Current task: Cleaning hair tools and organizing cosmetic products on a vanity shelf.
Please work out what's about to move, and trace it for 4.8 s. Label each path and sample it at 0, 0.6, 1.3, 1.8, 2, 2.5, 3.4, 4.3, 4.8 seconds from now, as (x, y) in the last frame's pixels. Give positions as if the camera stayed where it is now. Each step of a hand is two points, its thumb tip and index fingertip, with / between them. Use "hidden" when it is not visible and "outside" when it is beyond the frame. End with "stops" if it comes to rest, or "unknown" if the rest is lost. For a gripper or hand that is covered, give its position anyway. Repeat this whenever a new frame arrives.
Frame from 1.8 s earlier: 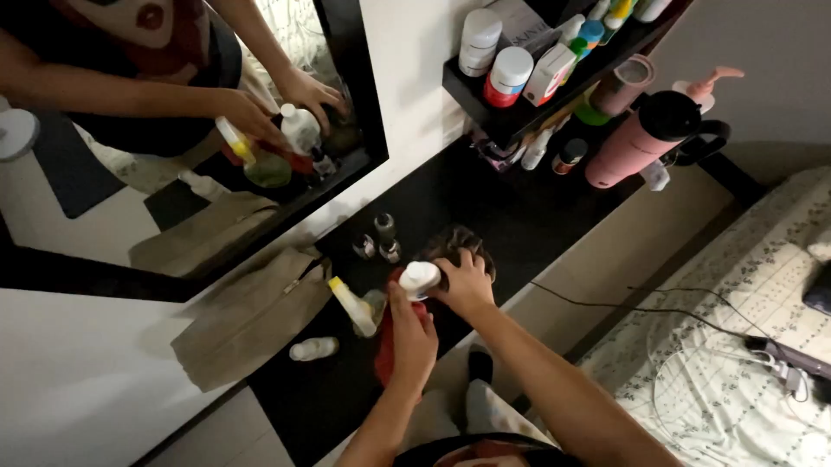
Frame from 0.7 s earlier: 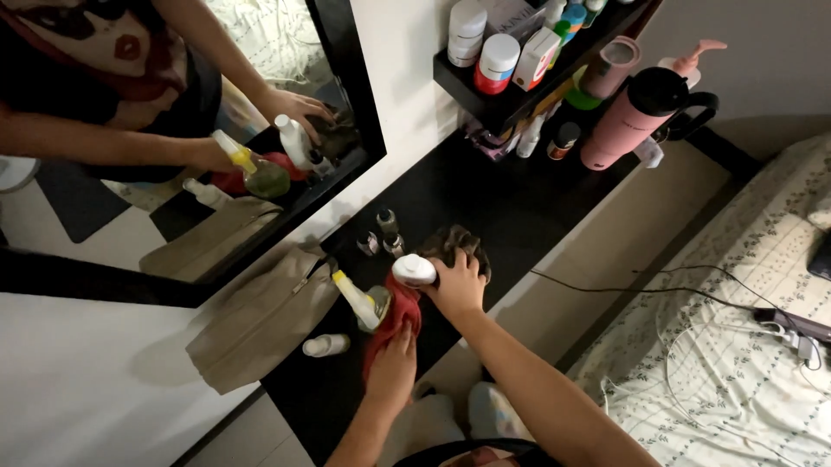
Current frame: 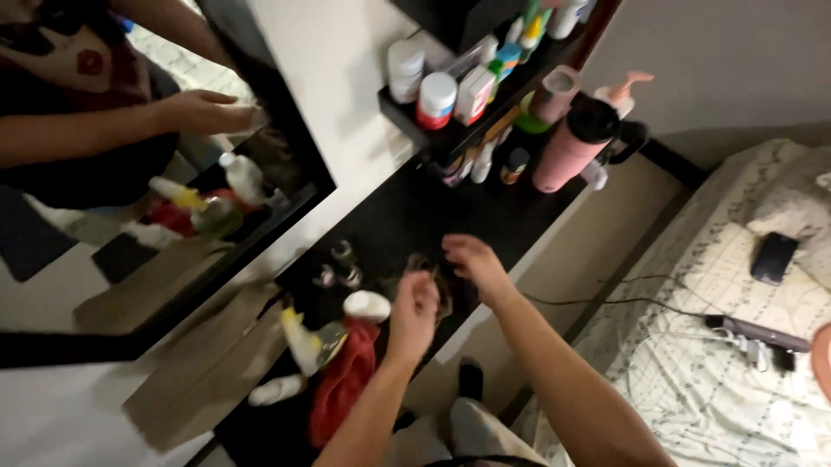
red cleaning cloth: (341, 383) (341, 383) (341, 383) (341, 383) (341, 383) (341, 383) (341, 383) (354, 385) outside
black hair straightener with tied cord: hidden hidden (415, 198) (407, 229) (401, 253) (241, 309) outside outside outside
left hand: (435, 290)/(430, 280) (410, 167)/(400, 166) (401, 209)/(391, 204) (430, 300)/(423, 290) (424, 325)/(409, 298) (250, 421)/(269, 379) outside outside outside
right hand: (454, 251)/(446, 238) (475, 180)/(466, 173) (449, 174)/(440, 174) (419, 239)/(406, 238) (425, 279)/(402, 275) (317, 420)/(292, 324) outside (359, 415)/(360, 394) outside

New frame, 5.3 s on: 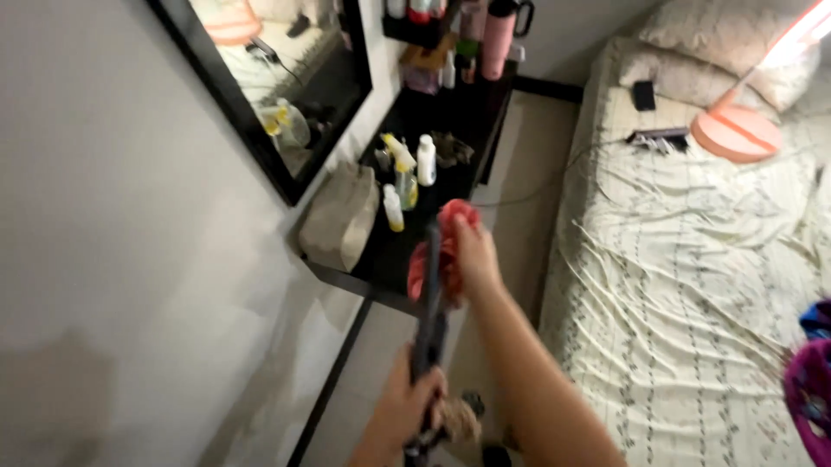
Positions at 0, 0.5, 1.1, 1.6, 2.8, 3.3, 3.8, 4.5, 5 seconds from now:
red cleaning cloth: (445, 249) (462, 223) (451, 267) (431, 259) (395, 320) (421, 270) (418, 275) (414, 244) (407, 230)
black hair straightener with tied cord: (430, 331) (432, 327) (420, 308) (423, 302) (403, 298) (437, 310) (427, 327) (421, 318) (414, 298)
left hand: (436, 370)/(431, 354) (429, 357)/(439, 339) (399, 338)/(436, 357) (410, 314)/(438, 328) (391, 322)/(425, 355) (412, 338)/(438, 382) (408, 351)/(428, 387) (398, 341)/(414, 377) (388, 325)/(404, 342)
right hand: (455, 221)/(443, 245) (496, 182)/(478, 190) (463, 265)/(454, 287) (417, 276)/(420, 281) (411, 305)/(407, 309) (440, 227)/(424, 241) (432, 244)/(423, 260) (436, 220)/(429, 232) (437, 208)/(430, 205)

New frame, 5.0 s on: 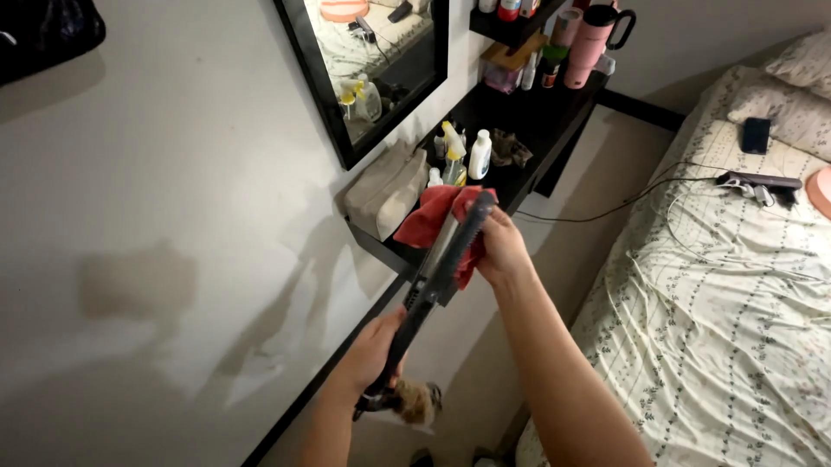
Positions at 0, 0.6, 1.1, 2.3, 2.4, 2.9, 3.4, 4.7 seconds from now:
red cleaning cloth: (438, 223) (498, 234) (444, 284) (474, 300) (474, 304) (475, 295) (472, 309) (494, 297)
black hair straightener with tied cord: (428, 292) (444, 314) (443, 279) (452, 265) (455, 263) (456, 259) (461, 266) (466, 296)
left hand: (396, 311)/(409, 332) (422, 334)/(432, 355) (445, 331)/(429, 333) (445, 326)/(424, 329) (445, 326)/(424, 330) (445, 322)/(423, 324) (447, 328)/(427, 331) (446, 351)/(433, 337)
right hand: (470, 207)/(464, 203) (537, 214)/(515, 203) (462, 280)/(457, 262) (469, 285)/(466, 275) (468, 280)/(465, 273) (494, 278)/(475, 269) (475, 284)/(467, 277) (505, 255)/(497, 254)

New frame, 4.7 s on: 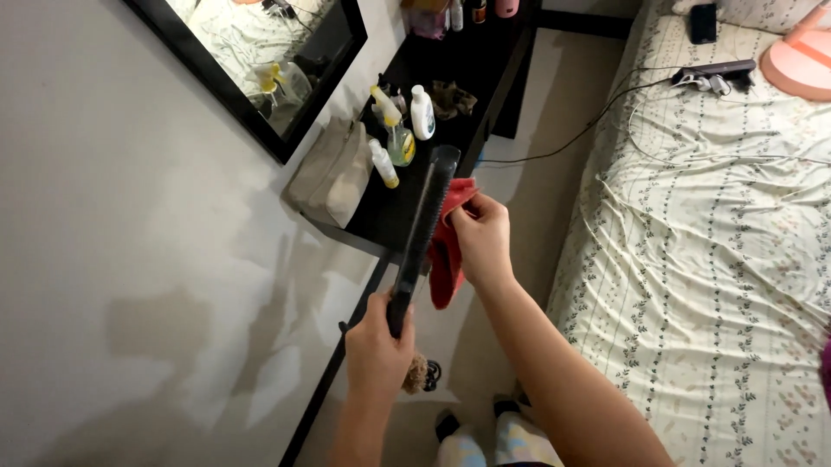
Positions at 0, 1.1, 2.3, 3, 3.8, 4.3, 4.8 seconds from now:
red cleaning cloth: (447, 244) (457, 214) (449, 191) (457, 207) (424, 246) (419, 237) (408, 250)
black hair straightener with tied cord: (419, 249) (422, 253) (409, 255) (406, 260) (393, 245) (380, 250) (374, 237)
left hand: (411, 307)/(396, 297) (413, 313)/(399, 308) (414, 312)/(398, 319) (407, 314)/(384, 292) (413, 286)/(384, 257) (381, 277)/(385, 246) (384, 275)/(381, 255)
right hand: (448, 199)/(441, 200) (452, 198)/(449, 195) (463, 182)/(448, 166) (455, 154)/(439, 165) (414, 192)/(406, 196) (415, 216)/(405, 220) (395, 232)/(391, 230)

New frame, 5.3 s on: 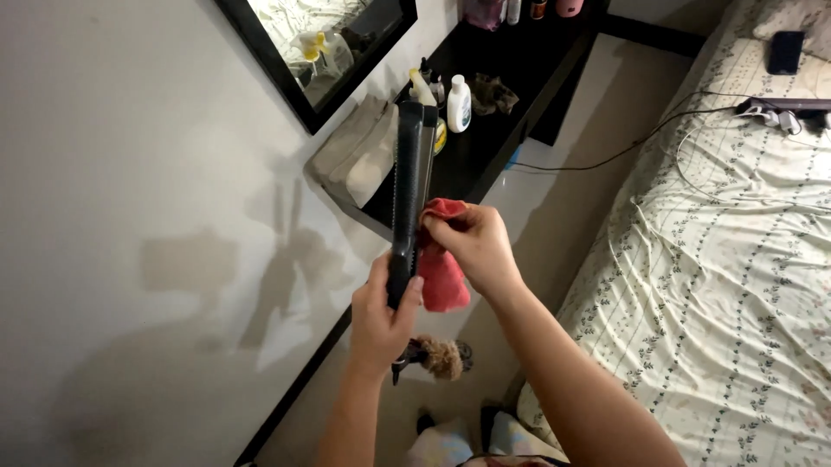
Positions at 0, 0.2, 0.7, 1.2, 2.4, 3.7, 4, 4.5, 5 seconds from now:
red cleaning cloth: (440, 259) (440, 261) (451, 227) (457, 225) (460, 242) (420, 251) (418, 270) (433, 282) (444, 268)
black hair straightener with tied cord: (408, 223) (411, 225) (417, 237) (423, 254) (409, 280) (388, 255) (393, 248) (411, 247) (421, 258)
left hand: (416, 277)/(404, 252) (417, 279)/(408, 253) (422, 291)/(411, 264) (430, 303)/(421, 280) (393, 301)/(413, 269) (385, 284)/(396, 254) (399, 286)/(388, 250) (415, 290)/(391, 251) (419, 297)/(414, 266)
right hand: (427, 221)/(420, 222) (432, 211)/(424, 216) (443, 185)/(441, 200) (458, 171)/(451, 176) (481, 189)/(462, 179) (405, 259)/(397, 261) (407, 258)/(403, 259) (428, 247)/(422, 252) (448, 221)/(439, 222)

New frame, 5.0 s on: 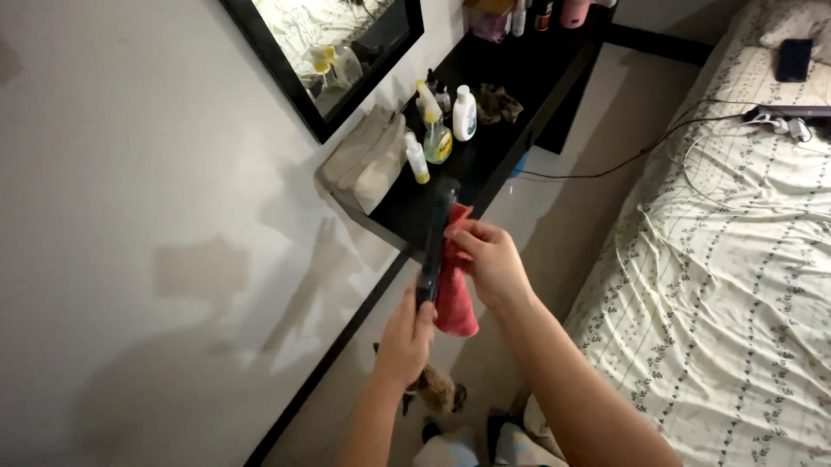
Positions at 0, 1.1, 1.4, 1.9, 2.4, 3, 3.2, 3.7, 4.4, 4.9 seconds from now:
red cleaning cloth: (454, 276) (441, 254) (440, 251) (447, 259) (469, 260) (482, 255) (489, 233) (486, 228) (426, 275) (446, 336)
black hair straightener with tied cord: (432, 266) (422, 296) (420, 292) (423, 293) (429, 300) (445, 311) (434, 304) (426, 303) (408, 270) (424, 255)
left hand: (430, 304)/(426, 274) (408, 298)/(435, 301) (400, 295)/(432, 297) (410, 298)/(434, 299) (417, 308)/(436, 327) (433, 322)/(450, 319) (413, 308)/(440, 323) (400, 308)/(439, 293) (391, 289)/(412, 284) (409, 297)/(394, 270)
right hand: (459, 230)/(451, 231) (430, 263)/(429, 258) (427, 259)/(431, 255) (436, 253)/(435, 243) (455, 226)/(459, 227) (476, 216)/(475, 211) (511, 191)/(515, 173) (520, 206)/(500, 198) (414, 292)/(420, 267) (438, 268)/(428, 278)

